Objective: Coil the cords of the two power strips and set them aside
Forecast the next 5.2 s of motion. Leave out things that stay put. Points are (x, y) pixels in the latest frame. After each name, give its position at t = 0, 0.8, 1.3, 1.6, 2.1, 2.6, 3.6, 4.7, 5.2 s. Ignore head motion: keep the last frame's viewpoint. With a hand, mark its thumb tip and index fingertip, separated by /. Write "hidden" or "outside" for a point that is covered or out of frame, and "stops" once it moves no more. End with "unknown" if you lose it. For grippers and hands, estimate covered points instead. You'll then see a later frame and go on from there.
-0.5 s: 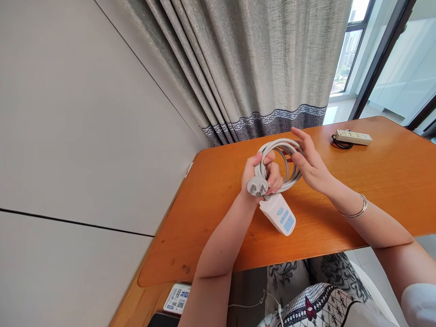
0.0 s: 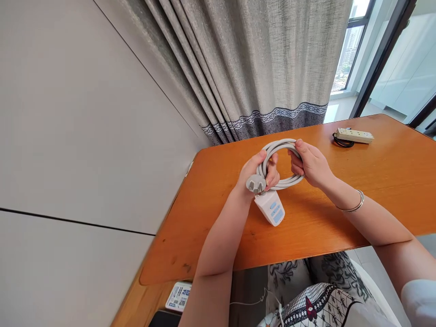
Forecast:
white power strip with blue sockets and white cord: (270, 207) (265, 177) (286, 164) (282, 165) (283, 161) (286, 158) (287, 140) (283, 145) (380, 163)
left hand: (262, 142)/(271, 164) (204, 134)/(223, 143) (257, 143)/(259, 154) (256, 144)/(258, 154) (257, 143)/(263, 150) (258, 145)/(276, 148) (274, 148)/(269, 150) (243, 143)/(260, 145) (248, 147)/(251, 147)
right hand: (298, 136)/(290, 156) (275, 194)/(275, 180) (297, 159)/(283, 141) (297, 161)/(275, 141) (286, 153)/(284, 144) (297, 140)/(288, 143) (300, 136)/(288, 141) (291, 150)/(288, 151) (385, 164)/(386, 167)

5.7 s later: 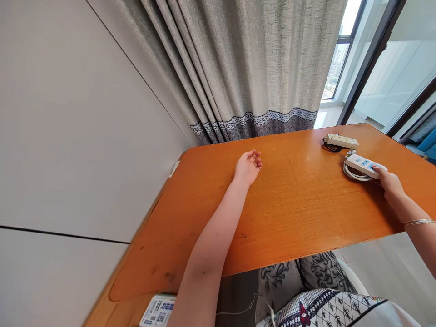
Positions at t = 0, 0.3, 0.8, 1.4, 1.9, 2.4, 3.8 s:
white power strip with blue sockets and white cord: (363, 167) (362, 166) (358, 164) (361, 164) (360, 163) (355, 162) (354, 168)
left hand: (252, 153)/(253, 152) (252, 154)/(253, 153) (247, 161)/(248, 160) (248, 162)/(249, 161) (248, 163)/(249, 162) (249, 163)/(249, 162) (259, 164)/(258, 163)

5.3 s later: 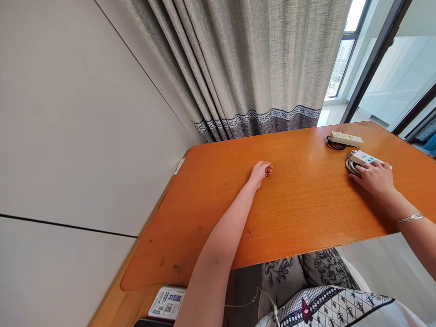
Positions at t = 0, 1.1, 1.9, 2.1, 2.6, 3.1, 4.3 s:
white power strip with blue sockets and white cord: (369, 161) (369, 162) (369, 162) (369, 162) (369, 162) (369, 162) (315, 164)
left hand: (269, 164)/(268, 164) (261, 163)/(262, 163) (264, 164)/(265, 164) (265, 165)/(266, 164) (265, 165)/(266, 165) (266, 165)/(267, 165) (282, 169)/(278, 162)

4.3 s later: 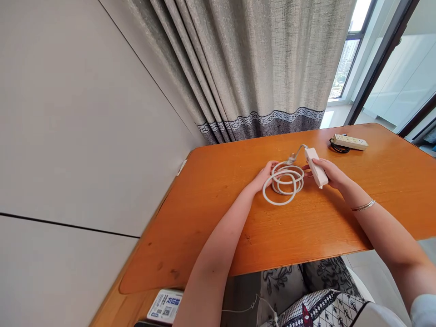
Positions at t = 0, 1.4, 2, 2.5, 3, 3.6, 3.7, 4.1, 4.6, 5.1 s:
white power strip with blue sockets and white cord: (317, 168) (350, 153) (350, 154) (365, 152) (362, 151) (357, 150) (357, 151) (364, 155) (376, 162) (362, 172)
right hand: (309, 159)/(308, 163) (351, 146)/(348, 147) (354, 147)/(350, 148) (373, 145)/(368, 146) (363, 146)/(361, 147) (356, 145)/(361, 147) (352, 148)/(362, 147) (359, 160)/(364, 155) (371, 162)/(368, 156) (350, 145)/(350, 140)

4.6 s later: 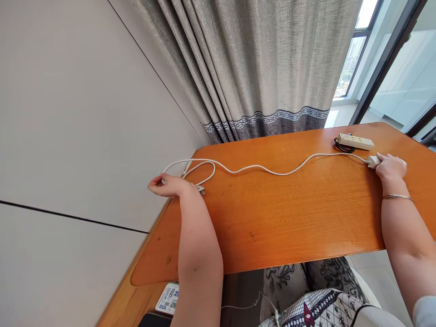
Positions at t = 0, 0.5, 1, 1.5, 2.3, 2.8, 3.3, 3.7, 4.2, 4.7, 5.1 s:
white power strip with blue sockets and white cord: (383, 162) (369, 171) (369, 171) (369, 171) (369, 171) (369, 171) (369, 171) (369, 171) (371, 167) (375, 176) (347, 185)
cream power strip with black cord: (356, 142) (353, 139) (350, 139) (317, 129) (353, 136) (372, 165) (382, 176) (395, 174) (386, 176) (387, 179) (351, 187)
left hand: (164, 179)/(160, 178) (227, 153)/(230, 149) (255, 168)/(254, 172) (262, 162)/(257, 153) (216, 141)/(248, 144) (237, 148)/(236, 150) (251, 175)/(249, 173) (261, 188)/(258, 170) (261, 181)/(263, 180) (263, 159)/(262, 158) (261, 157)/(259, 159)
right hand: (377, 162)/(374, 155) (356, 145)/(356, 139) (350, 145)/(352, 140) (318, 140)/(319, 127) (351, 147)/(358, 126) (373, 174)/(372, 158) (391, 183)/(374, 172) (339, 176)/(331, 159) (277, 182)/(269, 166) (269, 163)/(274, 168) (278, 82)/(287, 100)

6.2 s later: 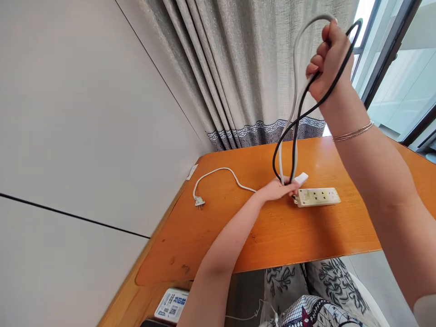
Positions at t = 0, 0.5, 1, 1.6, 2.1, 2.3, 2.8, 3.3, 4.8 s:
white power strip with blue sockets and white cord: (300, 180) (262, 184) (259, 196) (258, 173) (278, 175) (276, 180) (269, 182) (274, 184) (276, 178)
cream power strip with black cord: (318, 197) (238, 207) (240, 206) (254, 192) (265, 202) (269, 203) (266, 206) (263, 207) (261, 207)
left hand: (302, 186)/(295, 193) (258, 170)/(251, 177) (248, 163)/(246, 170) (247, 147)/(245, 158) (239, 143)/(267, 165) (243, 151)/(269, 164) (270, 169)/(266, 170) (272, 170)/(270, 166) (277, 167)/(271, 172)
right hand: (334, 26)/(323, 36) (351, 94)/(356, 109) (338, 111)/(341, 125) (313, 169)/(305, 173) (256, 158)/(260, 165) (258, 139)/(261, 145) (267, 157)/(262, 149) (274, 163)/(273, 142) (273, 151)/(270, 150)

